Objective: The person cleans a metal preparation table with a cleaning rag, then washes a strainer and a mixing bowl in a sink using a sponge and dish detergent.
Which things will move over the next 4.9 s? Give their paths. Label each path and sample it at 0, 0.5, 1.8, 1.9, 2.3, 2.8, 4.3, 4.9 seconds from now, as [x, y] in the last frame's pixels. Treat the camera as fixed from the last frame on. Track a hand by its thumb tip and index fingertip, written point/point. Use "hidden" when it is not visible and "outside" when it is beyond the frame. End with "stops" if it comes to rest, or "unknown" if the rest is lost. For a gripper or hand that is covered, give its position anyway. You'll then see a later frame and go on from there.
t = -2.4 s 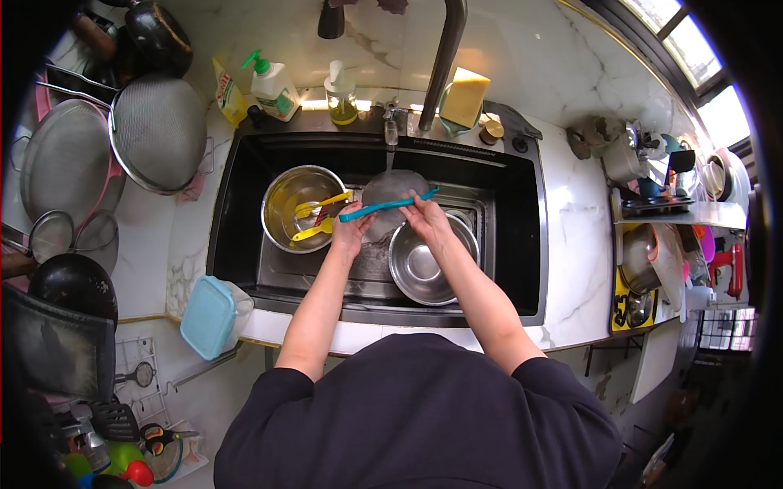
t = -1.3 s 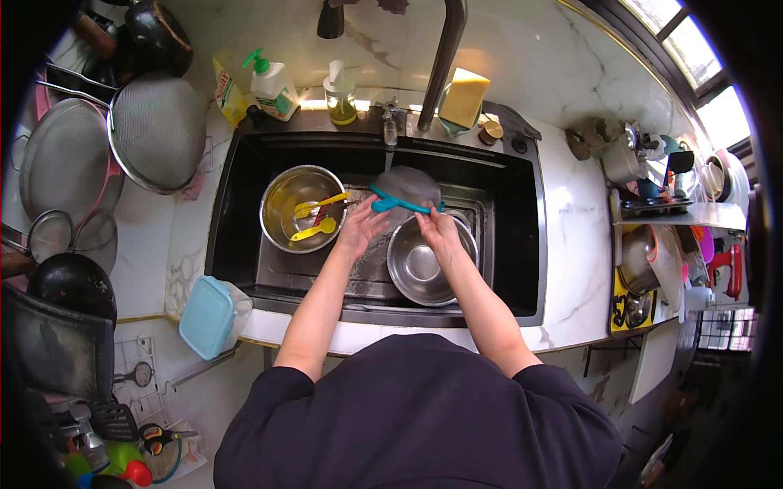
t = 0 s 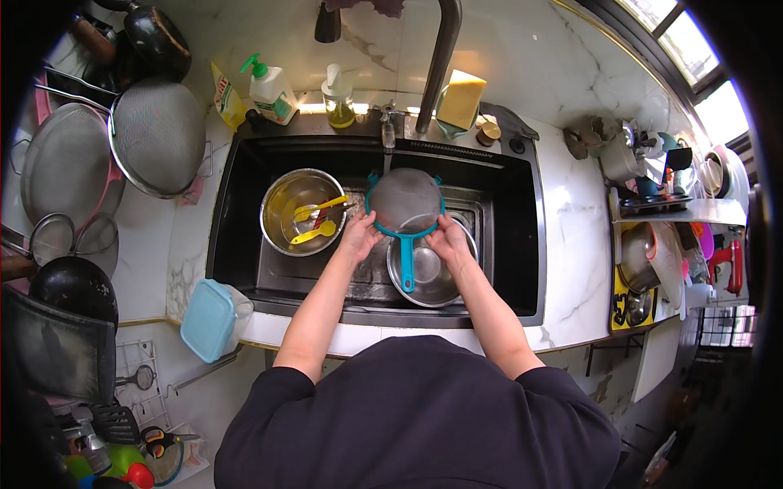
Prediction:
teal mesh strainer: [405, 203] [399, 195] [389, 204] [387, 204] [383, 202] [384, 202] [388, 203] [396, 205]
right hand: [440, 215]/[436, 204] [436, 200]/[429, 195] [414, 198]/[413, 186] [412, 196]/[411, 185] [407, 192]/[408, 180] [410, 201]/[411, 187] [413, 204]/[413, 192] [427, 216]/[426, 202]

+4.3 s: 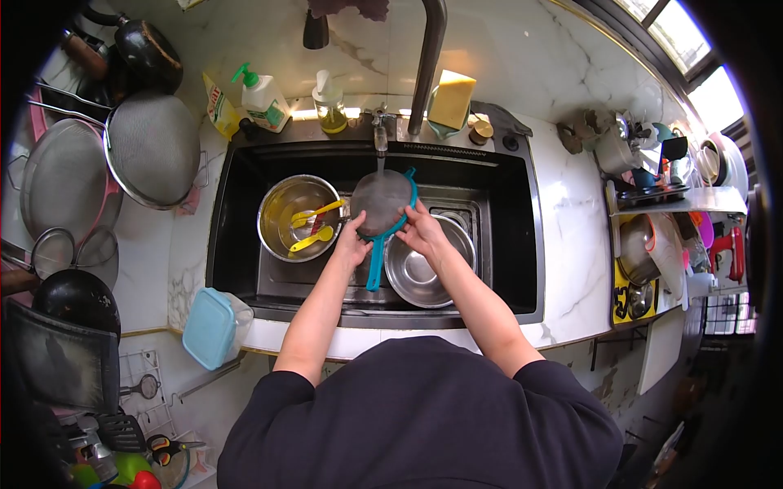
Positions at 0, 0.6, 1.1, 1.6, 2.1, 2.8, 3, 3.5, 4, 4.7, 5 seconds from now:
teal mesh strainer: [383, 205] [391, 208] [395, 206] [394, 195] [383, 200] [368, 198] [366, 200] [367, 204] [369, 195] [408, 205] [414, 213]
left hand: [364, 211]/[367, 215] [372, 219]/[373, 215] [373, 222]/[365, 212] [368, 216]/[366, 202] [362, 215]/[370, 219] [349, 218]/[371, 221] [349, 221]/[374, 223] [350, 223]/[367, 221] [355, 214]/[361, 220] [368, 213]/[382, 215] [371, 191]/[385, 198]
right hand: [407, 206]/[407, 194] [422, 217]/[421, 204] [426, 217]/[423, 206] [428, 203]/[422, 198] [406, 197]/[406, 190] [391, 186]/[384, 179] [387, 185]/[380, 178] [387, 180]/[381, 178] [385, 167]/[385, 165] [442, 216]/[433, 211] [451, 222]/[439, 215]

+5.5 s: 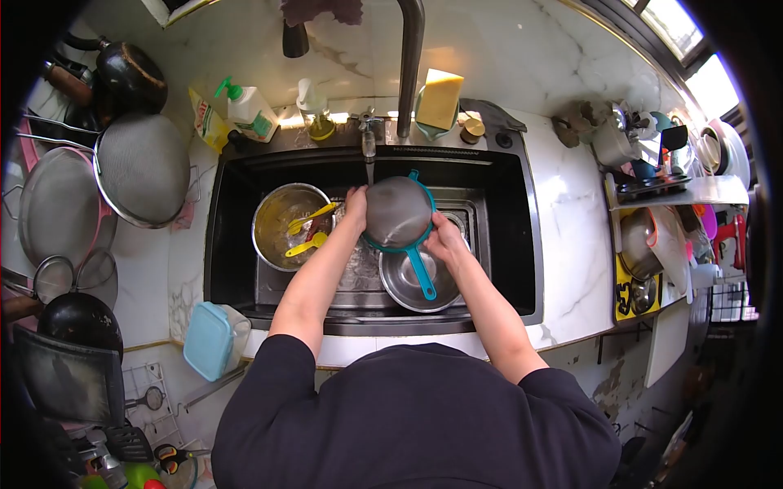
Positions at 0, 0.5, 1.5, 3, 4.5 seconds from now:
teal mesh strainer: [399, 214] [376, 223] [372, 212] [361, 213] [402, 199]
empty steel mixing bowl: [422, 268] [422, 268] [422, 268] [422, 268] [405, 239]
left hand: [363, 184]/[364, 185] [378, 186]/[374, 177] [318, 189]/[335, 203] [363, 240]/[336, 217] [368, 243]/[361, 231]
right hand: [436, 212]/[424, 208] [390, 176]/[382, 180] [369, 179]/[368, 177] [364, 243]/[362, 222] [438, 237]/[439, 242]

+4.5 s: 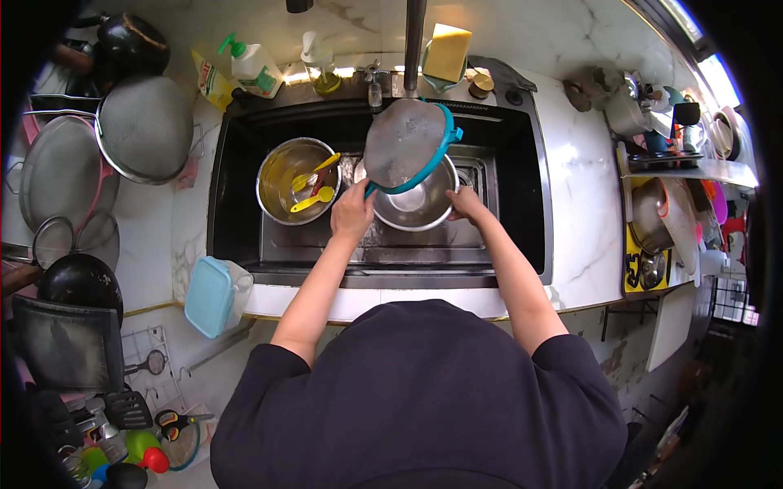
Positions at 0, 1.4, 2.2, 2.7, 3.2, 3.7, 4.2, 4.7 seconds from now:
teal mesh strainer: [409, 145] [469, 236] [444, 226] stops
empty steel mixing bowl: [412, 192] [387, 163] [384, 167] [395, 175] [391, 166] [390, 167] [395, 169] [399, 178]
left hand: [374, 192]/[367, 180] [407, 251]/[409, 242] [399, 255]/[412, 237] [399, 248]/[404, 232] [393, 232]/[384, 204] [391, 222]/[381, 202] [376, 200]/[354, 193] [371, 211]/[354, 203]
right hand: [447, 191]/[448, 198] [400, 248]/[406, 252] [390, 216]/[397, 207] [405, 230]/[401, 208] [402, 212]/[404, 207] [401, 206]/[400, 201] [403, 217]/[388, 208] [417, 192]/[421, 172]

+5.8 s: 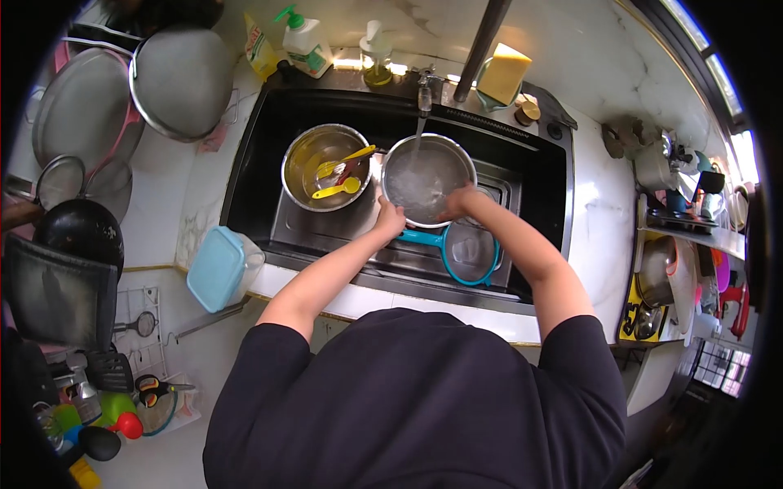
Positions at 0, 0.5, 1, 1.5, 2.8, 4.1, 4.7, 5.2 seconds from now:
teal mesh strainer: [471, 251] [471, 251] [471, 251] [471, 251] [441, 196] [456, 251] stops
empty steel mixing bowl: [428, 180] [419, 180] [423, 183] [426, 186] [500, 212] [426, 181] stops
left hand: [401, 206]/[389, 199] [391, 211]/[382, 203] [414, 231]/[418, 228] [415, 234]/[420, 227] [403, 227]/[393, 222] [405, 240]/[403, 233] [398, 233]/[396, 238] [401, 232]/[399, 237]
right hand: [438, 216]/[453, 209] [463, 194]/[462, 197] [412, 199]/[401, 201] [401, 212]/[394, 208] [499, 208]/[523, 207] [443, 227]/[446, 216] [495, 69]/[520, 58] [500, 71]/[533, 65]

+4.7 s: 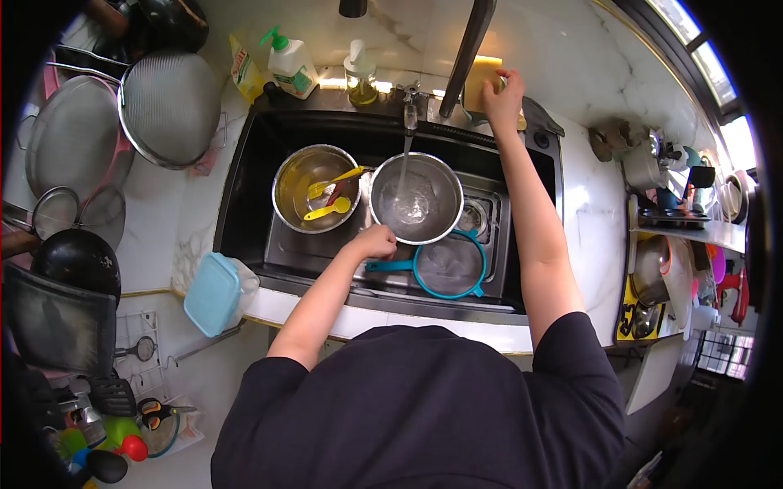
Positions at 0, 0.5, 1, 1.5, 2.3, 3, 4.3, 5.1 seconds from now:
yellow and orange sponge: [482, 84] [495, 80] [403, 186] [399, 174] [406, 180] [405, 182] [401, 70] [391, 112]
clear detergent bottle with white pump: [361, 77] [361, 77] [361, 77] [361, 77] [361, 77] [361, 77] [361, 76] [375, 98]
left hand: [389, 251]/[388, 256] [392, 251]/[391, 255] [392, 256]/[391, 259] [392, 254]/[392, 258] [405, 166]/[406, 160] [408, 163]/[411, 164] [365, 92]/[334, 69] [379, 91]/[365, 74]
right hand: [479, 83]/[503, 70] [484, 85]/[516, 77] [412, 173]/[402, 171] [392, 159]/[392, 163] [419, 165]/[413, 160] [398, 94]/[404, 92] [394, 54]/[407, 46] [394, 93]/[413, 78]

